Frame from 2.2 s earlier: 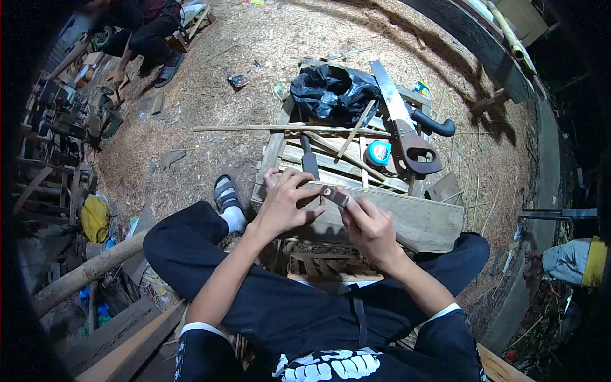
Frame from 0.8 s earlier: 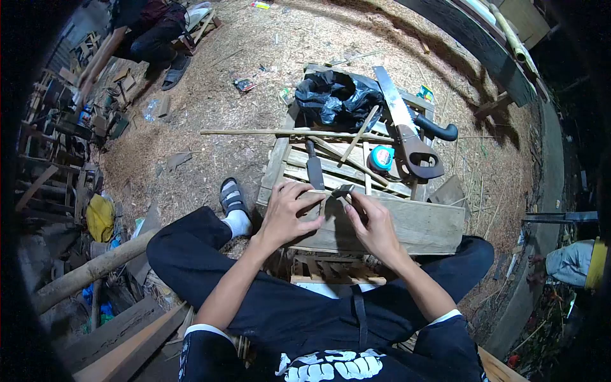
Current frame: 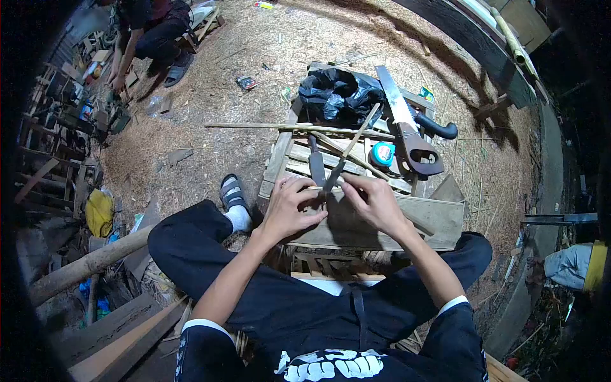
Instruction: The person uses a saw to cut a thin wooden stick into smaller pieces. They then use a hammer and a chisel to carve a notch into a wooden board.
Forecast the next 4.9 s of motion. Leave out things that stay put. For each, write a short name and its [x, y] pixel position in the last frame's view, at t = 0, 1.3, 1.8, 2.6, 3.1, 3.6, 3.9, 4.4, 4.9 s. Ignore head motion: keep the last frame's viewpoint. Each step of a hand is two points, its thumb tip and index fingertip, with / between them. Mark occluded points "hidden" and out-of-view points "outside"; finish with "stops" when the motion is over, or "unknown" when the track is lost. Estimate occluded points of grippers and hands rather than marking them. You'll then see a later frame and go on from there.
small hammer with wooden handle: [351, 189] [356, 208] [354, 209] stops
right hand: [344, 183]/[341, 176] [352, 214]/[341, 191] [351, 216]/[341, 190] [347, 218]/[337, 193] [348, 218]/[340, 192] [350, 215]/[342, 194] [350, 216]/[340, 193] [348, 220]/[340, 193] [349, 219]/[338, 197]

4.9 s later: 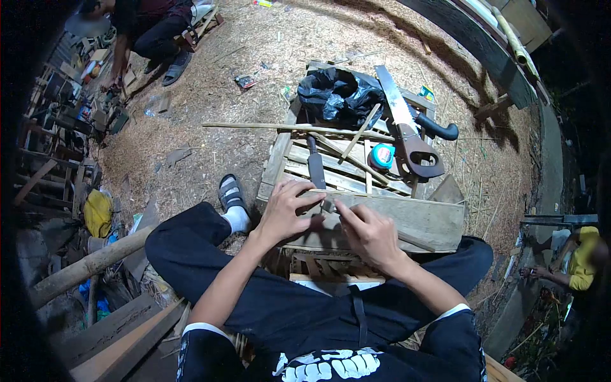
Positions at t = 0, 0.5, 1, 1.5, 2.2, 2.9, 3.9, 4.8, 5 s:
small hammer with wooden handle: [352, 216] [353, 216] [358, 201] [356, 197] [351, 201] [350, 201] [385, 193] [357, 211] [356, 206]
left hand: [321, 216]/[322, 193] [321, 215]/[321, 194] [319, 215]/[323, 194] [322, 214]/[322, 194] [322, 214]/[319, 195] [321, 215]/[318, 196] [309, 216]/[305, 167] [320, 215]/[325, 173] [321, 217]/[327, 176]
right hand: [348, 222]/[337, 200] [344, 219]/[335, 198] [351, 207]/[351, 184] [353, 200]/[352, 186] [345, 200]/[343, 189] [346, 197]/[343, 188] [379, 198]/[378, 179] [358, 222]/[354, 194] [356, 215]/[354, 191]

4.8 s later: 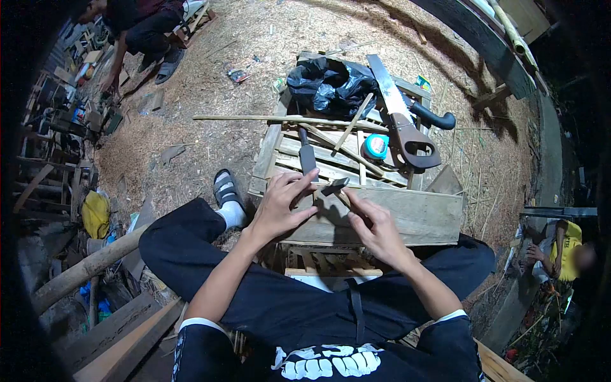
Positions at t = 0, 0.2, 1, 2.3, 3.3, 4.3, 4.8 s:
small hammer with wooden handle: [349, 203] [349, 199] [341, 185] [350, 198] [345, 205] [348, 206] [353, 200]
right hand: [351, 215]/[346, 186] [349, 208]/[346, 183] [343, 193]/[335, 179] [355, 207]/[346, 182] [344, 216]/[332, 189] [344, 217]/[333, 190] [348, 211]/[344, 182]

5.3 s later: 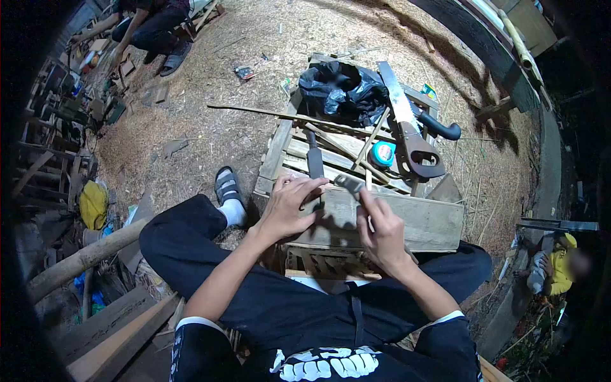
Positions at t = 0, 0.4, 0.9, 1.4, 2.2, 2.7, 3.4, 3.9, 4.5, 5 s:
small hammer with wooden handle: [363, 202] [358, 199] [358, 201] [329, 181] [300, 183] [300, 184] [298, 186] [296, 188] [300, 185] [302, 185]
wide grey wooden board: [367, 222] [367, 222] [378, 221] [352, 208] [339, 202] stops
left hand: [316, 210]/[325, 176] [322, 220]/[325, 176] [309, 245]/[328, 180] [269, 223]/[284, 160] [274, 184]/[279, 158] stops
right hand: [359, 209]/[359, 182] [357, 209]/[360, 188] [357, 210]/[360, 187] [327, 193]/[333, 170] [298, 194]/[303, 172] [298, 198]/[301, 170] [297, 203]/[299, 169] [292, 203]/[293, 169] [300, 196]/[303, 164] [298, 196]/[301, 165]

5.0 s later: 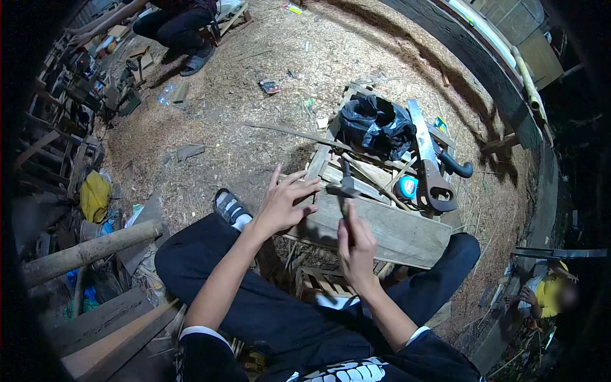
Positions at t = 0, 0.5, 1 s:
small hammer with wooden handle: [347, 214] [346, 214] [360, 226]
right hand: [341, 223]/[349, 195] [342, 222]/[350, 197] [358, 234]/[365, 213]

